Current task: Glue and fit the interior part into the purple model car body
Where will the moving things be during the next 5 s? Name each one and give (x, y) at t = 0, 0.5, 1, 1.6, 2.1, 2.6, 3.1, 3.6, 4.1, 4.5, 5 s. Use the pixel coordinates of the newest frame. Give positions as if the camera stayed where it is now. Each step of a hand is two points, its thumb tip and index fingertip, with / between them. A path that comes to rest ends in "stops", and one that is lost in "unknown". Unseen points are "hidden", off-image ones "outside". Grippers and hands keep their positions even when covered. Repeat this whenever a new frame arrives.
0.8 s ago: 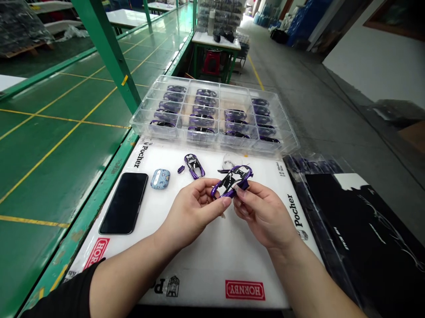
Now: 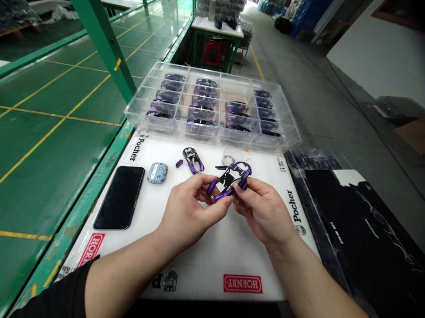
purple model car body: (230, 180) (228, 180) (228, 181) (227, 182) (227, 182) (226, 181) (226, 181) (229, 183) (228, 184) (230, 184) (232, 189)
left hand: (231, 198)/(224, 187) (229, 199)/(221, 188) (229, 201)/(222, 190) (224, 199)/(219, 187) (223, 200)/(218, 185) (223, 198)/(218, 188) (226, 199)/(221, 191) (231, 199)/(224, 195) (225, 203)/(222, 195) (232, 199)/(227, 195) (234, 209)/(225, 198)
right hand: (234, 184)/(236, 196) (232, 184)/(234, 196) (232, 185)/(229, 193) (231, 187)/(230, 195) (230, 186)/(230, 196) (230, 185)/(225, 194) (229, 184)/(226, 195) (231, 184)/(232, 199) (232, 186)/(233, 200) (233, 184)/(236, 202) (237, 188)/(240, 207)

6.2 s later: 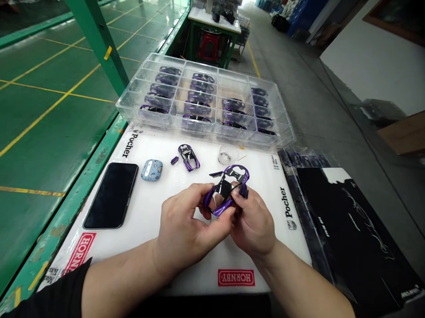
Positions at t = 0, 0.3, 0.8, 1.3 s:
purple model car body: (226, 188) (226, 186) (227, 173) (239, 188)
left hand: (228, 206)/(220, 195) (226, 204)/(222, 192) (218, 177)/(220, 197) (226, 183)/(232, 196)
right hand: (230, 185)/(228, 202) (228, 184)/(231, 201) (260, 175)/(253, 191) (260, 176)/(252, 181)

